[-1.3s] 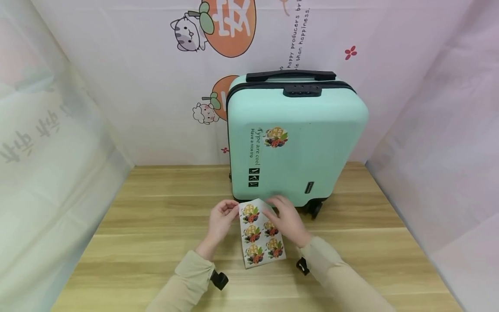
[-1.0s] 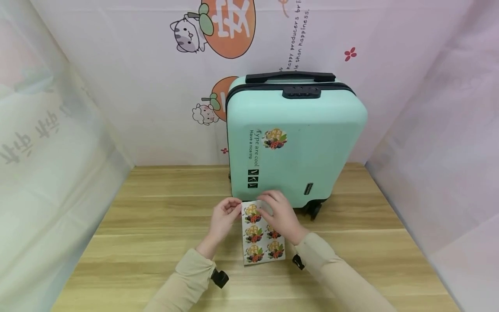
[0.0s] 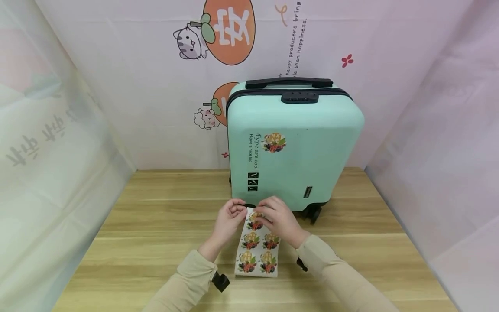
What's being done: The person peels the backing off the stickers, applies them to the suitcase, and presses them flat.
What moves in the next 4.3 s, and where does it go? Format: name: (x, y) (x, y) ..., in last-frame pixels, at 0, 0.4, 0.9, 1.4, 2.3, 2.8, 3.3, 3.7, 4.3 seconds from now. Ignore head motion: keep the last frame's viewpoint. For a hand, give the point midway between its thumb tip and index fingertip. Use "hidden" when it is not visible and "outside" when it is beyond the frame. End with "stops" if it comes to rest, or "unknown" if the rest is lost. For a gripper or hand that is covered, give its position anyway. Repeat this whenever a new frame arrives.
colorful fruit sticker: (255, 220) (255, 221) (253, 218) (253, 219) (254, 218) (255, 219) (255, 220) (259, 224) (266, 213)
left hand: (251, 208) (252, 210) (251, 210) (251, 210) (252, 208) (254, 208) (245, 206) (238, 209) (222, 223)
right hand: (259, 216) (259, 218) (258, 216) (259, 215) (257, 217) (259, 217) (259, 218) (262, 224) (276, 214)

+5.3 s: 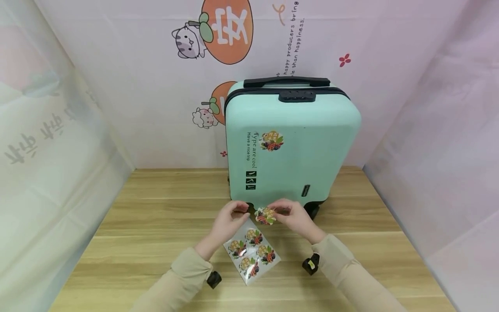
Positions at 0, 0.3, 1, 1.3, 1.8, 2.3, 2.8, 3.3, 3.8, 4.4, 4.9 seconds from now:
colorful fruit sticker: (266, 216) (265, 219) (264, 220) (267, 210) (276, 194) (295, 170) (307, 153) (310, 147) stops
left hand: (253, 211) (261, 214) (262, 217) (264, 208) (274, 194) (292, 169) (304, 152) (307, 148) stops
right hand: (274, 212) (272, 215) (275, 208) (283, 199) (287, 190) (305, 168) (318, 150) (319, 146) stops

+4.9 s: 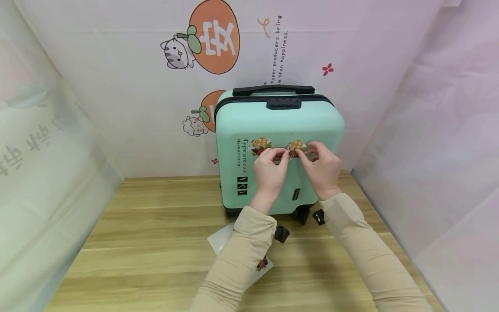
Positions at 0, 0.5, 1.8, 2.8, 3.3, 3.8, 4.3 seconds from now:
colorful fruit sticker: (298, 148) (295, 149) (294, 149) (287, 155) stops
left hand: (294, 151) (279, 154) (259, 136) (253, 143) stops
right hand: (308, 147) (307, 149) (280, 165) (272, 170) (281, 162) (273, 171) (280, 171)

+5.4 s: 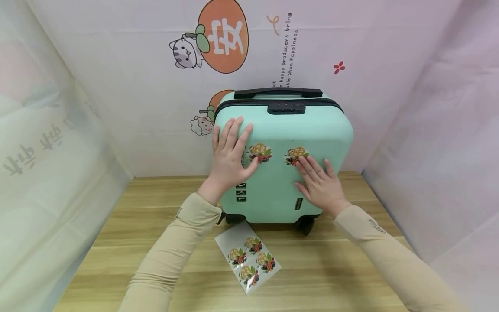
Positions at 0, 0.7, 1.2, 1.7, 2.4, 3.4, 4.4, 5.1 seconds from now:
right hand: (300, 174) (296, 169) (285, 171) (288, 171) (284, 176) (300, 174) unknown

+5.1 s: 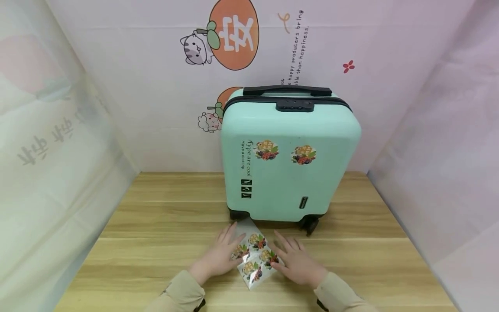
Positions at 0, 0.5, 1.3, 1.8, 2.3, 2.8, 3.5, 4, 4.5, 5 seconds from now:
white sheet of fruit stickers: (249, 250) (251, 251) (250, 250) (251, 251) (253, 253) (251, 250) (254, 245) (257, 246) (258, 254) (258, 254)
left hand: (248, 245) (252, 261) (245, 249) (244, 244) (242, 237) (241, 230) (255, 223) (260, 222) (264, 229) (265, 231)
right hand: (274, 253) (267, 262) (269, 259) (269, 260) (267, 249) (266, 235) (268, 230) (269, 229) stops

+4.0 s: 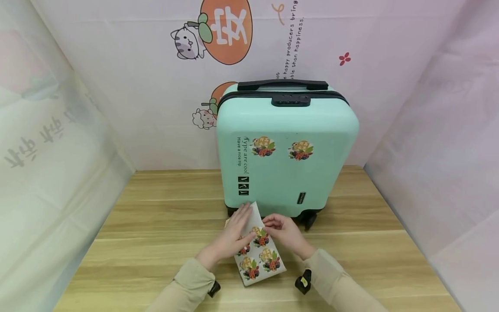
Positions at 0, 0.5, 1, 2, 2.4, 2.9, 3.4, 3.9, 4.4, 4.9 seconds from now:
right hand: (267, 226) (266, 224) (265, 223) (270, 214) (272, 213) (265, 217) (261, 227) (264, 229) stops

